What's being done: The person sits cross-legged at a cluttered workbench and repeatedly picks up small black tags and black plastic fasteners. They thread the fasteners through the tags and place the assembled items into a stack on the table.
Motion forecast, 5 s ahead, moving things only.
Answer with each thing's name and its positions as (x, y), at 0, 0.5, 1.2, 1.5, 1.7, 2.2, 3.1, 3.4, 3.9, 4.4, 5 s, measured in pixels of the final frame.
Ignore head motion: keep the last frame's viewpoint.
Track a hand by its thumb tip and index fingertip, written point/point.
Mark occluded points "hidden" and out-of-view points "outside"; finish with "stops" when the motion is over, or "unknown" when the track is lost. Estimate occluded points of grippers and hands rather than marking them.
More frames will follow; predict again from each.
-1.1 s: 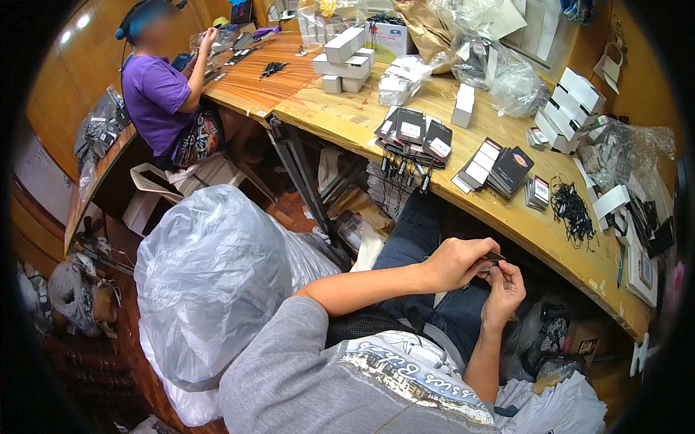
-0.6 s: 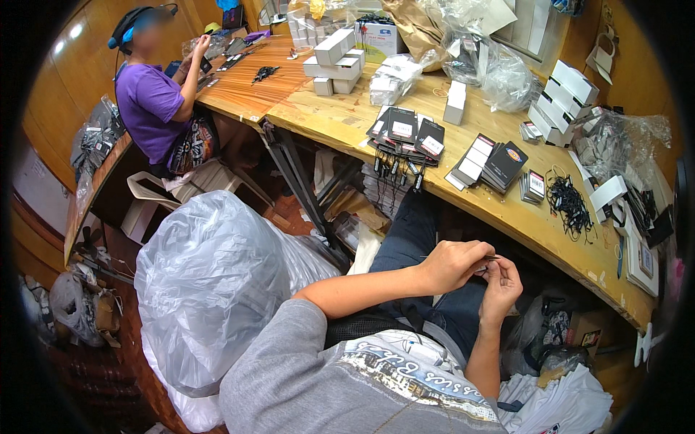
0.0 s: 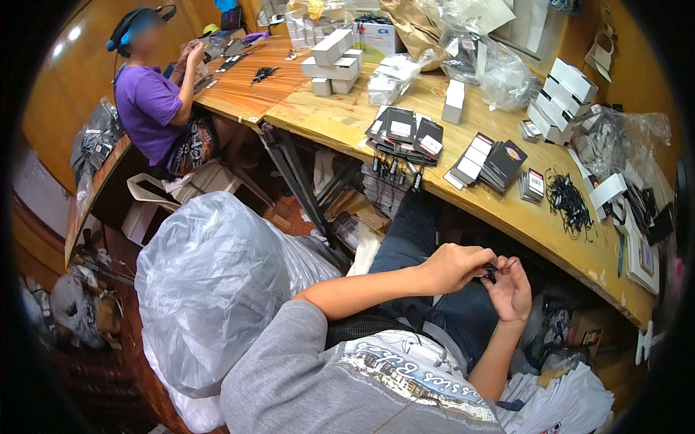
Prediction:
bundle of black and white hang tags: (488, 269) (460, 259) (476, 260) (467, 257) (474, 257) (477, 261) (469, 260) (467, 262) (461, 264) (476, 261) (478, 267)
black string fastener: (492, 277) (493, 266) hidden hidden hidden hidden hidden (476, 271) (486, 274) (494, 270) (497, 270)
left hand: (482, 272)/(488, 262) (468, 252)/(472, 240) (467, 258)/(483, 247) (470, 246)/(478, 237) (473, 251)/(476, 244) (472, 257)/(483, 252) (469, 233)/(471, 235) (471, 234)/(465, 234) (464, 238)/(464, 236) (468, 227)/(465, 225) (477, 254)/(477, 245)
right hand: (518, 264)/(510, 261) (496, 258)/(494, 257) (487, 258)/(486, 260) (481, 262)/(485, 263) (482, 264)/(486, 266) (483, 266)/(487, 268) (476, 271)/(485, 253) (473, 279)/(479, 270) (474, 276)/(476, 270) (495, 274)/(494, 266) (504, 272)/(502, 264)

